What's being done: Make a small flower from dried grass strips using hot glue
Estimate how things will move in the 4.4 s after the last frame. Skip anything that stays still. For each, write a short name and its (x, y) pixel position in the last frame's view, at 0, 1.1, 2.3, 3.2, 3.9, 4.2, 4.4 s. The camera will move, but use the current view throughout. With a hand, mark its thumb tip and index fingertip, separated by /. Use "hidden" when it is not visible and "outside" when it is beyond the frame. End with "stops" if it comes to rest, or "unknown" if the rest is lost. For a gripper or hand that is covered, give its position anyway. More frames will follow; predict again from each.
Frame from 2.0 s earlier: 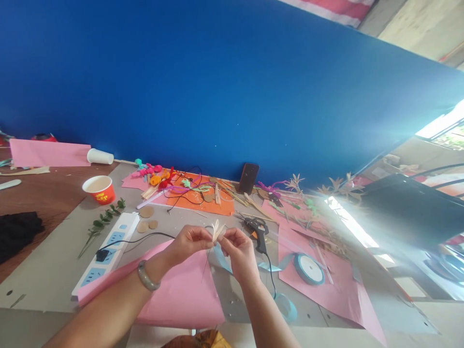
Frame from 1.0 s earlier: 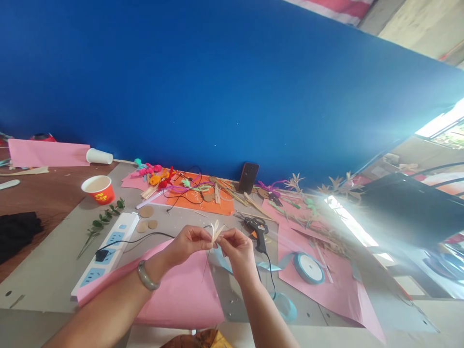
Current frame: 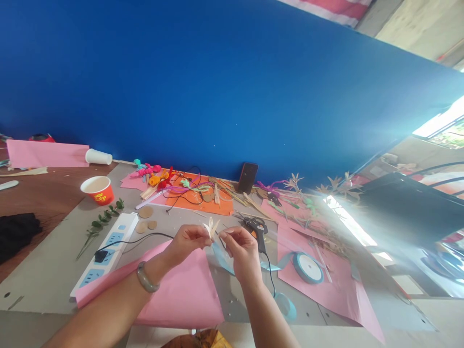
right hand: (221, 232)/(226, 235) (218, 232)/(219, 234) (216, 232)/(217, 236) (216, 230)/(218, 236) (269, 230)/(271, 236) (255, 240)/(261, 243) (261, 240)/(265, 242)

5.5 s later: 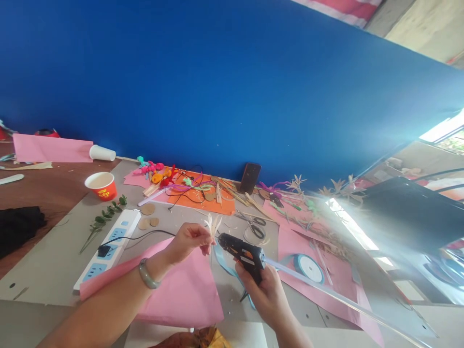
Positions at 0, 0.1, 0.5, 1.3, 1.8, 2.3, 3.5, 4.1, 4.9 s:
black hot glue gun: (243, 253) (241, 252) (241, 253) (241, 253) (242, 254) (242, 254) (257, 248) (245, 226) (244, 224)
left hand: (213, 237)/(211, 243) (213, 237)/(211, 243) (212, 238)/(211, 243) (213, 239)/(211, 244) (213, 239)/(211, 245) (213, 239)/(212, 245) (214, 240)/(209, 246) (216, 244)/(212, 248) (216, 246)/(212, 249)
right hand: (237, 266)/(238, 273) (236, 266)/(237, 272) (236, 264)/(241, 277) (237, 265)/(249, 281) (237, 266)/(249, 282) (237, 266)/(246, 282) (245, 257)/(249, 269) (223, 240)/(230, 236) (220, 240)/(228, 239)

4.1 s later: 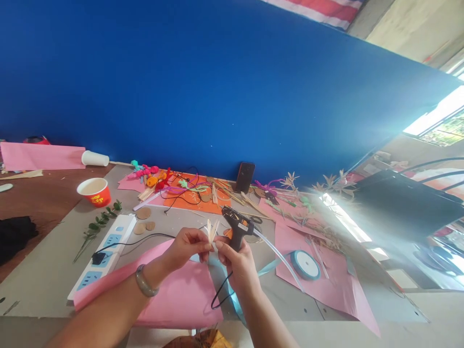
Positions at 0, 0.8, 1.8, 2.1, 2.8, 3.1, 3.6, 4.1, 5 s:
small dried grass flower: (212, 233) (212, 234) (211, 236) (210, 236) (210, 236) (210, 235) (209, 235) (208, 234) (203, 229)
black hot glue gun: (238, 225) (237, 224) (243, 229) (245, 229) (243, 229) (243, 229) (243, 231) (243, 235) (258, 234)
right hand: (218, 240)/(226, 236) (216, 240)/(224, 239) (216, 242)/(223, 244) (219, 240)/(224, 243) (215, 242)/(220, 245) (215, 242)/(221, 245) (217, 245)/(218, 246) (220, 243)/(216, 245) (238, 244)/(237, 241)

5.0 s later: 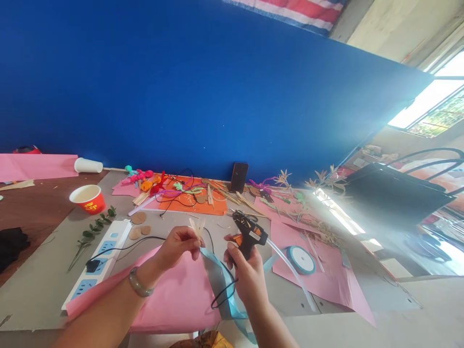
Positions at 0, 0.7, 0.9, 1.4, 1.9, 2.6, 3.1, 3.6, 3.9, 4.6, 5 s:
small dried grass flower: (196, 230) (208, 255) (204, 247) (202, 239) (197, 222) (199, 227) (195, 226) stops
black hot glue gun: (249, 231) (261, 233) (254, 230) (255, 232) (255, 232) (255, 232) (255, 232) (255, 232) (255, 232) (255, 232) (259, 230)
thin dried grass strip: hidden hidden hidden (223, 227) (213, 227) (220, 231) (213, 261) (228, 265) (230, 243) stops
left hand: (200, 242)/(196, 245) (207, 270)/(200, 274) (203, 264)/(197, 266) (200, 255)/(193, 256) (198, 235)/(194, 239) (201, 239)/(195, 243) (197, 239)/(192, 242) stops
right hand: (231, 242)/(231, 239) (257, 242)/(262, 247) (254, 236)/(258, 241) (232, 234)/(230, 232) (213, 232)/(214, 238) (219, 235)/(220, 241) (210, 272)/(214, 268) (227, 265)/(227, 276) (235, 253)/(230, 251) (255, 246)/(263, 238) (264, 244)/(271, 237)

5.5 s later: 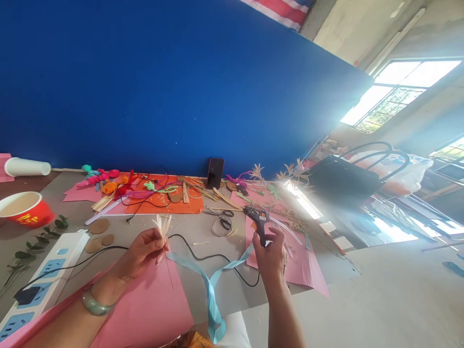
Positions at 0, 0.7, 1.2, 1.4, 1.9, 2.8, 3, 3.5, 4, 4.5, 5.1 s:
black hot glue gun: (257, 218) (227, 217) (225, 214) stops
dried grass petal strip: (232, 233) hidden hidden hidden (217, 234) (183, 224) (171, 230) (178, 227) (179, 231) (196, 215) (193, 225)
right hand: (256, 233)/(267, 229) (234, 226)/(236, 223) (234, 233)/(231, 235) (228, 235)/(226, 239) (220, 234)/(217, 239) (185, 226)/(189, 229) (177, 229)/(181, 232) (187, 224)/(191, 220) (180, 229)/(183, 232) (200, 209)/(199, 216) (191, 222)/(194, 228)

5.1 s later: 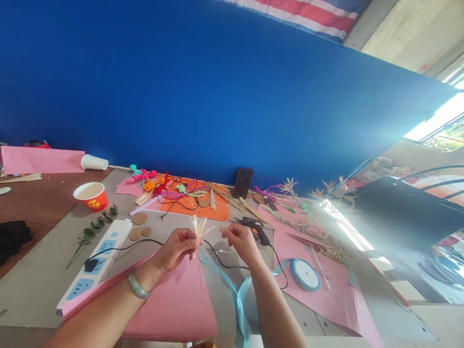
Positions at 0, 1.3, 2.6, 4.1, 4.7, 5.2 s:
dried grass petal strip: (223, 232) (213, 235) (215, 241) (205, 234) hidden hidden
right hand: (221, 229)/(224, 236) (214, 240)/(213, 241) (216, 239)/(214, 243) (213, 237)/(209, 249) (214, 236)/(215, 231) (203, 235)/(207, 237)

